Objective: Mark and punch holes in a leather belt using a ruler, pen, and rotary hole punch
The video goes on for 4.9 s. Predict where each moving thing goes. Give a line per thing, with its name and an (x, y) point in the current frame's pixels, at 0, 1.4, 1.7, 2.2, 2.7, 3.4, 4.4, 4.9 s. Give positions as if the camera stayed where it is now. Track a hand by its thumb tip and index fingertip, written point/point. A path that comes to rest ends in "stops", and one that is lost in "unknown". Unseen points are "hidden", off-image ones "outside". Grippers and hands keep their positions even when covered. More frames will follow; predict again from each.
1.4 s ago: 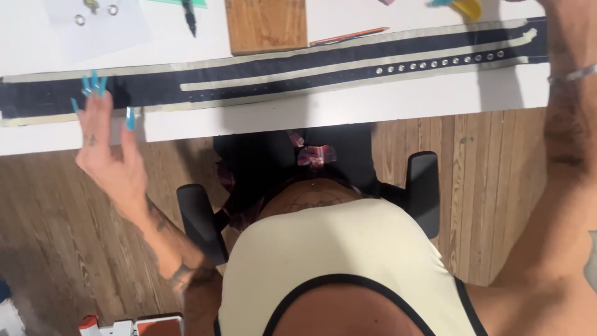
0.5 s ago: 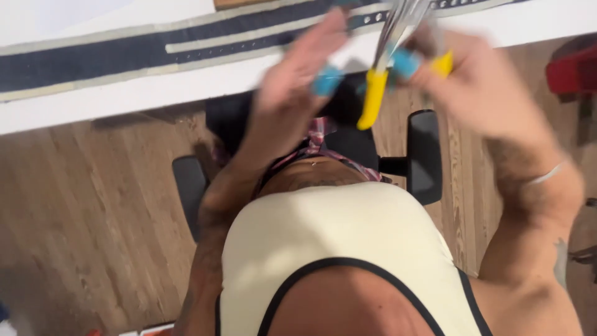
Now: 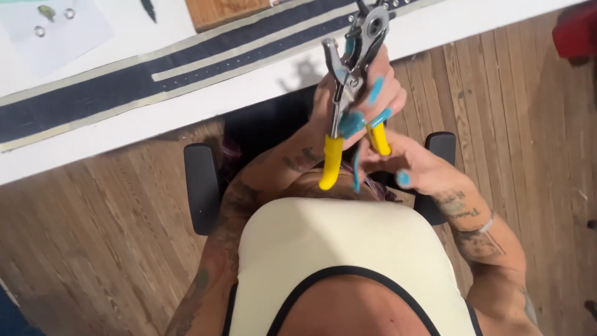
yellow-handled rotary hole punch: (353, 89) (370, 55) (361, 45) (365, 41) (357, 41) (357, 42) (352, 40) (354, 44)
dark belt with tape strips and eyelets: (257, 49) (257, 49) (257, 49) (265, 52) (273, 55) (272, 58) stops
left hand: (342, 79)/(365, 92) (280, 28)/(290, 12) (281, 19)/(285, 5) (289, 20)/(296, 15) (272, 39)/(260, 12) (255, 44)/(250, 21) (254, 53)/(250, 32) (252, 53)/(248, 31)
right hand: (402, 179)/(361, 157) (370, 96)/(360, 109) (359, 81)/(352, 90) (360, 76)/(353, 85) (355, 75)/(347, 98) (349, 77)/(345, 90) (344, 69)/(342, 89) (341, 84)/(348, 101)

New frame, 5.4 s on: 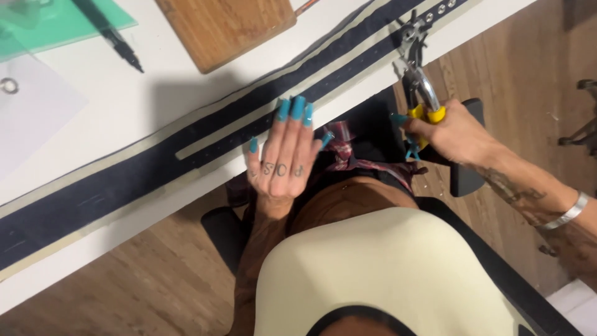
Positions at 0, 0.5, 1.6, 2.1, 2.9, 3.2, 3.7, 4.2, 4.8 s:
yellow-handled rotary hole punch: (418, 84) (413, 82) (409, 80) (416, 86) (442, 91) (439, 95) (433, 94) (429, 93) (429, 91)
dark belt with tape strips and eyelets: (294, 93) (298, 84) (293, 83) (299, 84) (313, 95) (323, 89) stops
left hand: (319, 137)/(307, 125) (326, 121)/(321, 101) (324, 118)/(318, 103) (357, 120)/(349, 96) (382, 20)/(376, 27) (405, 8)/(402, 19) (396, 14)/(383, 22) (385, 14)/(380, 23) (391, 16)/(380, 21)
right hand: (407, 126)/(410, 141) (404, 129)/(401, 136) (403, 124)/(397, 136) (424, 143)/(400, 129) (443, 146)/(417, 130) (446, 153)/(417, 133) (439, 149)/(422, 147) (436, 143)/(420, 144) (432, 139)/(415, 144)

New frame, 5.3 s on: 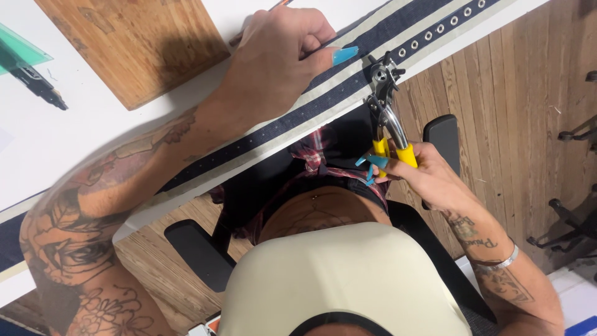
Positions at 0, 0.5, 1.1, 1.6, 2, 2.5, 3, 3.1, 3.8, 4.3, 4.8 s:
yellow-handled rotary hole punch: (384, 118) (385, 116) (383, 116) (400, 118) (380, 128) (378, 122) (377, 122) (377, 121) (375, 126) (401, 120) (399, 121)
left hand: (327, 48)/(315, 61) (328, 46)/(317, 61) (332, 48)/(309, 61) (340, 49)/(316, 62) (340, 50)/(329, 58) (333, 47)/(317, 58) (333, 48)/(323, 53) (334, 47)/(318, 56) (336, 55)/(316, 55) (329, 50)/(308, 63) (342, 54)/(333, 59)
right hand: (385, 167)/(378, 173) (379, 160)/(377, 177) (372, 154)/(392, 171) (387, 159)/(368, 165) (374, 168)/(390, 185) (370, 158)/(360, 181) (369, 158)/(363, 184) (368, 157)/(367, 186) (362, 164)/(389, 180) (389, 163)/(366, 174) (389, 163)/(368, 170)

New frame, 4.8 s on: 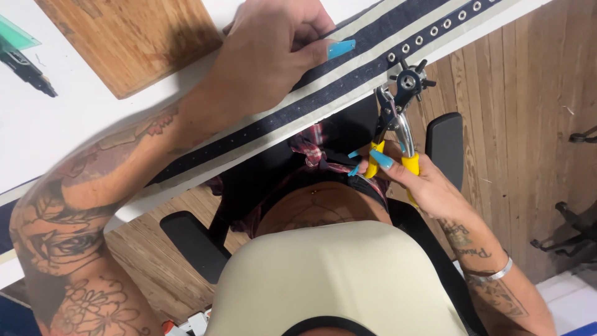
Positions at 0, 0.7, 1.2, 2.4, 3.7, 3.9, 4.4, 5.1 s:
yellow-handled rotary hole punch: (396, 119) (361, 128) (359, 125) (359, 127) (371, 116) (373, 114) (366, 112) (365, 111)
dark belt with tape strips and eyelets: (259, 114) (244, 119) (241, 117) (241, 117) (265, 111) stops
left hand: (335, 47)/(324, 52) (332, 48)/(327, 50) (331, 46)/(330, 38) (332, 44)/(325, 46) (358, 35)/(351, 14) (350, 34)/(333, 30) (349, 36)/(350, 16) (348, 30)/(346, 23)
right hand: (383, 163)/(362, 168) (349, 166)/(339, 171) (347, 160)/(339, 179) (347, 161)/(343, 182) (364, 171)/(343, 156) (361, 160)/(358, 173) (357, 165)/(354, 172) (364, 168)/(363, 172)

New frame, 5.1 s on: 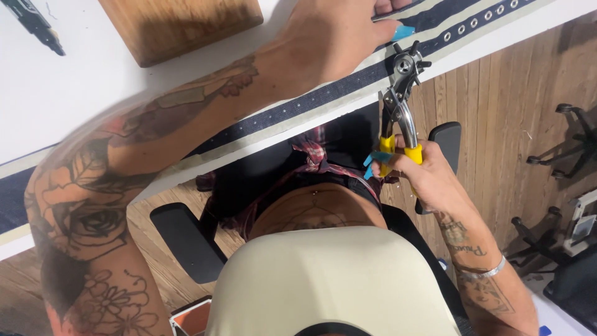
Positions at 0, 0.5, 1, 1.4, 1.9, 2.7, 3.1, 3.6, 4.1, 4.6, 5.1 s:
yellow-handled rotary hole punch: (397, 108) (398, 110) (402, 110) (383, 116) (386, 111) (388, 115) (386, 117) (393, 122) (386, 122) (393, 111) (392, 105)
dark belt with tape strips and eyelets: (296, 95) (296, 95) (296, 90) (292, 93) (291, 94) (293, 95) (292, 96) (308, 105) (299, 91) stops
left hand: (395, 24)/(394, 17) (397, 27)/(401, 10) (400, 21)/(377, 31) (394, 15)/(394, 24) (391, 17)/(398, 10) (395, 16)/(395, 5) (394, 13)/(392, 17) (430, 17)/outside (410, 173)/(378, 136) (412, 146)/(390, 138) (393, 146)/(375, 118)
right hand: (390, 165)/(389, 169) (383, 155)/(382, 170) (383, 159)/(405, 156) (372, 175)/(365, 174) (376, 170)/(378, 172) (380, 167)/(375, 178) (363, 153)/(381, 175) (381, 171)/(397, 169) (378, 165)/(376, 159) (371, 163)/(390, 179) (381, 168)/(382, 170)

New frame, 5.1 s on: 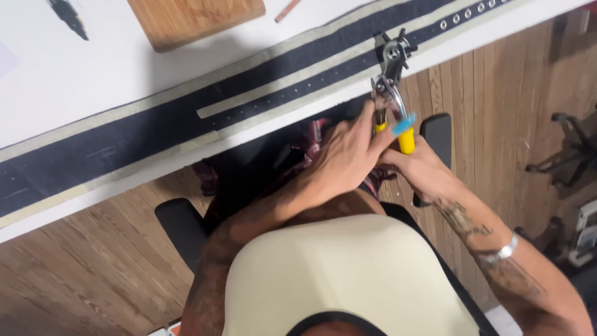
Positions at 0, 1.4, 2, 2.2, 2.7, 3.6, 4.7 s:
yellow-handled rotary hole punch: (390, 95) (382, 95) (382, 94) (382, 95) (383, 100) (374, 102) (372, 103)
left hand: (392, 128)/(375, 107) (168, 166)/(148, 120) (166, 170)/(149, 123) (166, 170)/(148, 123) (163, 169)/(150, 120) (165, 170)/(149, 126) (162, 176)/(150, 131)
right hand: (381, 156)/(382, 159) (374, 149)/(357, 139) (377, 148)/(368, 151) (375, 149)/(360, 146) (357, 144)/(368, 160) (361, 157)/(351, 151) (350, 147)/(369, 164)

